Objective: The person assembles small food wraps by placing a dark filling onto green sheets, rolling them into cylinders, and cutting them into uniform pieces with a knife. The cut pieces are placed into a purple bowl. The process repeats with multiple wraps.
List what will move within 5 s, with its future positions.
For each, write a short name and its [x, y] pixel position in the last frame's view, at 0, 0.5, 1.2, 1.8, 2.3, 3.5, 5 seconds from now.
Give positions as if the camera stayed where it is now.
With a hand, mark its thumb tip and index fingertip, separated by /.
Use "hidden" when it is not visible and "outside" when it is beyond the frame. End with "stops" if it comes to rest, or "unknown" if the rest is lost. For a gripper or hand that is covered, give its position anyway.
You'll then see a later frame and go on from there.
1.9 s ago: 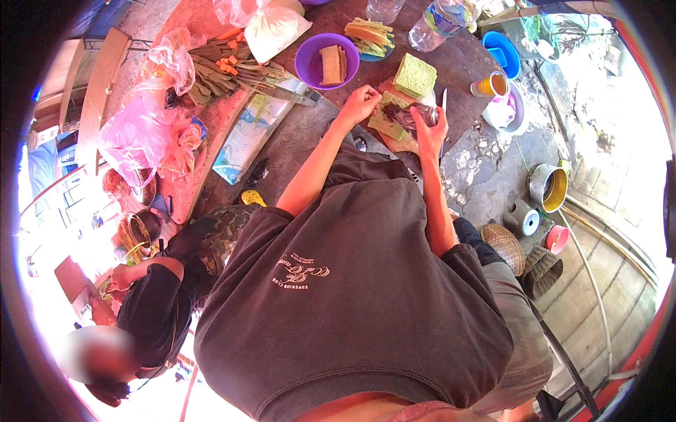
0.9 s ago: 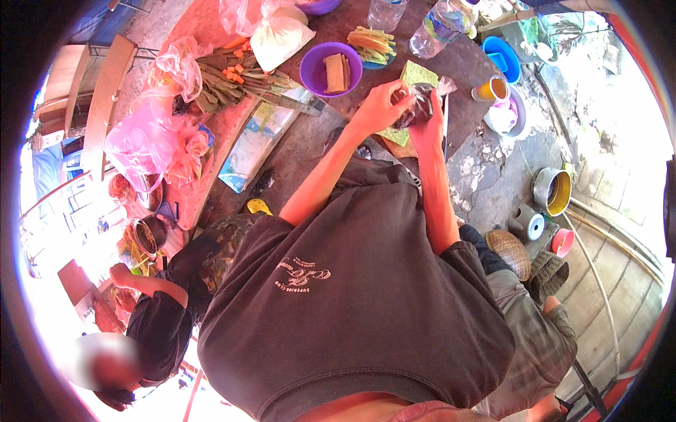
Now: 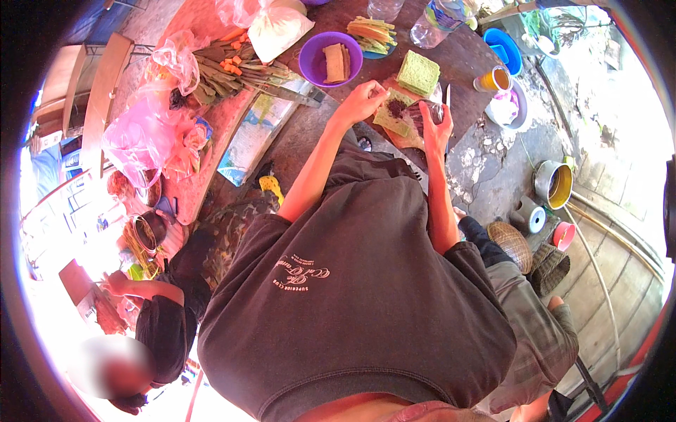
small clear plastic bag of dark filling: [426, 112] [429, 110] [430, 110] [427, 107] [411, 82] [344, 19] [337, 20]
left hand: [388, 93]/[383, 98] [389, 95]/[384, 99] [389, 95]/[385, 99] [410, 101]/[405, 100] [408, 66]/[402, 66] [349, 17]/[343, 8] [392, 100]/[393, 93]
right hand: [421, 103]/[434, 104] [422, 102]/[434, 105] [428, 100]/[434, 104] [438, 97]/[429, 93] [428, 80]/[413, 74] [419, 117]/[419, 103] [418, 105]/[419, 99]

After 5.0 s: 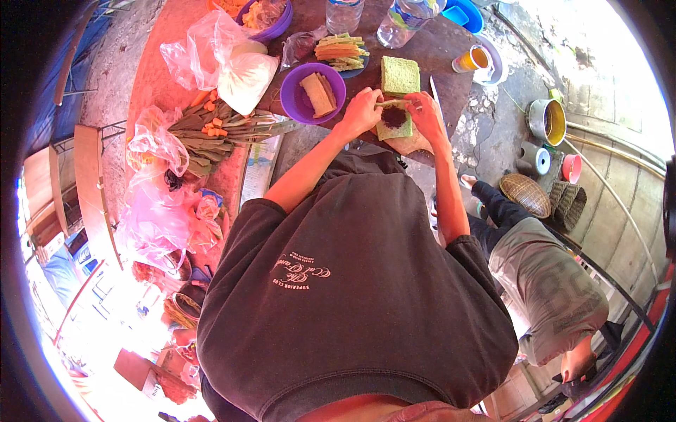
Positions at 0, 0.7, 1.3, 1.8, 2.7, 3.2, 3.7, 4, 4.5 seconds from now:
left hand: [380, 108]/[379, 101] [388, 112]/[389, 93] [380, 126]/[393, 104] [380, 127]/[395, 116] [383, 132]/[391, 125] [383, 130]/[391, 122] [380, 141]/[390, 118] [379, 144]/[389, 118] [386, 125]/[389, 118]
right hand: [407, 105]/[406, 99] [412, 106]/[411, 97] [414, 115]/[413, 108] [414, 126]/[414, 120] [409, 135]/[409, 129] [389, 135]/[398, 110] [375, 141]/[397, 112] unknown

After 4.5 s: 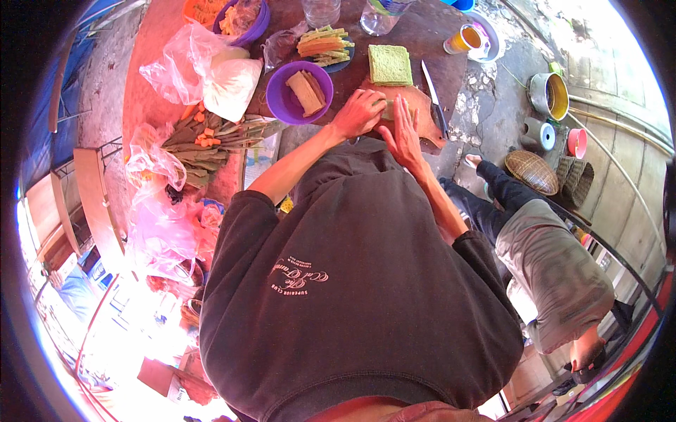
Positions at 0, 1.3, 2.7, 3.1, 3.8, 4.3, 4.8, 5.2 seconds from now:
kitchen knife with black handle: [434, 97] [417, 116] [403, 90] [402, 89] [408, 93] [402, 112] [401, 117] [402, 120]
left hand: [380, 115]/[383, 107] [388, 119]/[402, 105] [390, 121]/[403, 106] [388, 131]/[402, 107] [378, 141]/[401, 111] stops
right hand: [380, 128]/[397, 99] [407, 118]/[410, 118] [404, 105]/[406, 96] [403, 104]/[407, 95] [408, 103]/[413, 96] [419, 116]/[411, 109] [413, 125]/[411, 125] [410, 128]/[417, 111]

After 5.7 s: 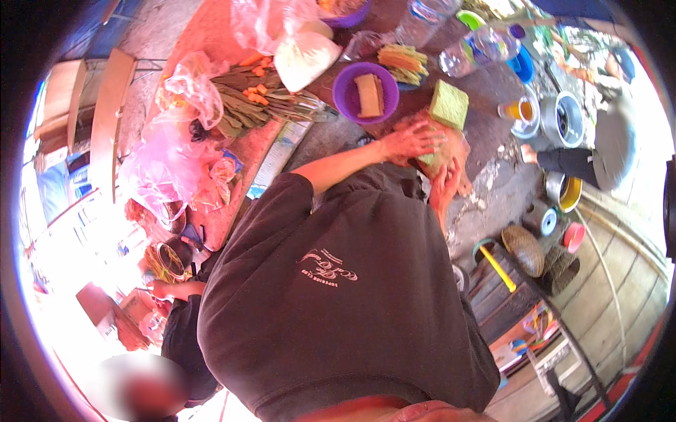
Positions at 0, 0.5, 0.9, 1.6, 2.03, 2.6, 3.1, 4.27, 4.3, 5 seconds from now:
kitchen knife with black handle: [450, 165] [445, 159] [434, 161] [427, 163] [427, 161] [426, 160] [426, 159] [421, 161] stops
left hand: [406, 167]/[437, 149] [406, 166]/[437, 150] [407, 166]/[439, 148] [421, 157]/[435, 143] [423, 155]/[437, 144] [424, 155]/[438, 142] [424, 155]/[440, 142] [425, 160]/[440, 143] [425, 160]/[440, 143] [425, 154]/[441, 140]
right hand: [441, 167]/[450, 157] [441, 167]/[438, 168] [435, 165]/[432, 167] [429, 163]/[425, 162] [428, 162]/[423, 161] [426, 161]/[424, 160] [425, 161]/[422, 162] [419, 160]/[424, 168] [419, 160]/[424, 168] [415, 172]/[404, 182]

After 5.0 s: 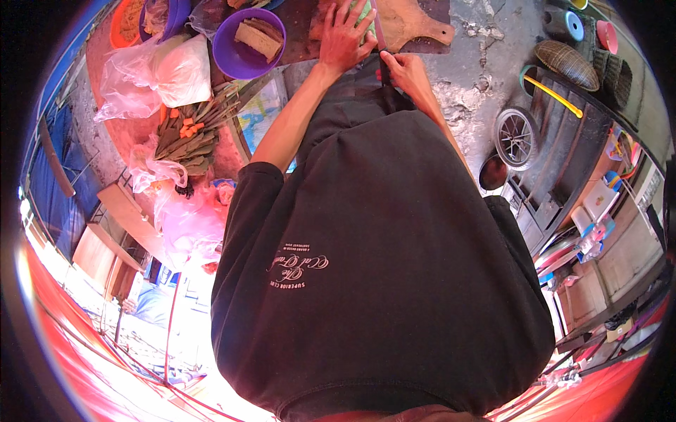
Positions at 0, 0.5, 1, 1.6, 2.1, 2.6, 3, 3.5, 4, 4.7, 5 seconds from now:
kitchen knife with black handle: [380, 43] [381, 41] [382, 41] [381, 41] [388, 40] [410, 42] [409, 40] [407, 39] [405, 35] [390, 41] [389, 43]
left hand: [371, 32]/[373, 6] [372, 32]/[373, 7] [372, 32]/[372, 8] [371, 32]/[373, 5] [370, 32]/[373, 3] [359, 26]/[362, 1] [361, 21]/outside [359, 19]/[356, 2] [353, 21]/[334, 13] [356, 28]/[331, 20] [356, 28]/[331, 18]
right hand: [382, 53]/[382, 70] [381, 51]/[382, 69] [380, 50]/[381, 67] [379, 48]/[381, 66] [390, 48]/[386, 61] [412, 54]/[404, 61] [410, 51]/[399, 59] [409, 48]/[397, 56] [406, 43]/[395, 50] [393, 53]/[386, 62] [390, 55]/[388, 63]

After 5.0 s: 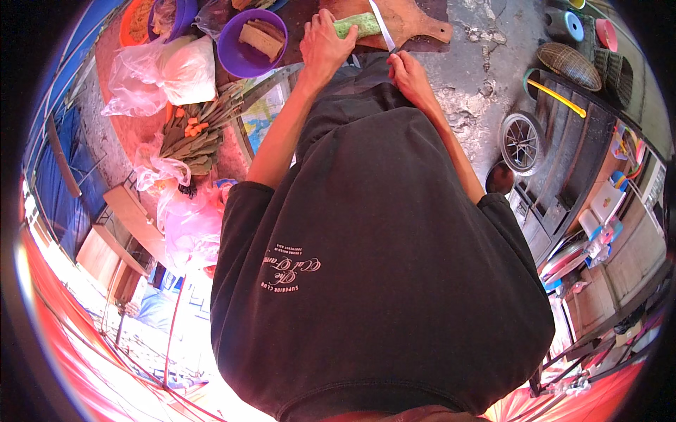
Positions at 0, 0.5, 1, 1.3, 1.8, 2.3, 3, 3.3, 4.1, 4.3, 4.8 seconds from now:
left hand: [356, 29]/[332, 20] [373, 36]/[375, 17] [376, 37]/[376, 17] [376, 36]/[376, 15] [373, 36]/[374, 18] [374, 36]/[374, 18] [374, 37]/[375, 17] [374, 37]/[378, 17] [380, 44]/[382, 20] [374, 39]/[381, 20] [373, 38]/[379, 17]

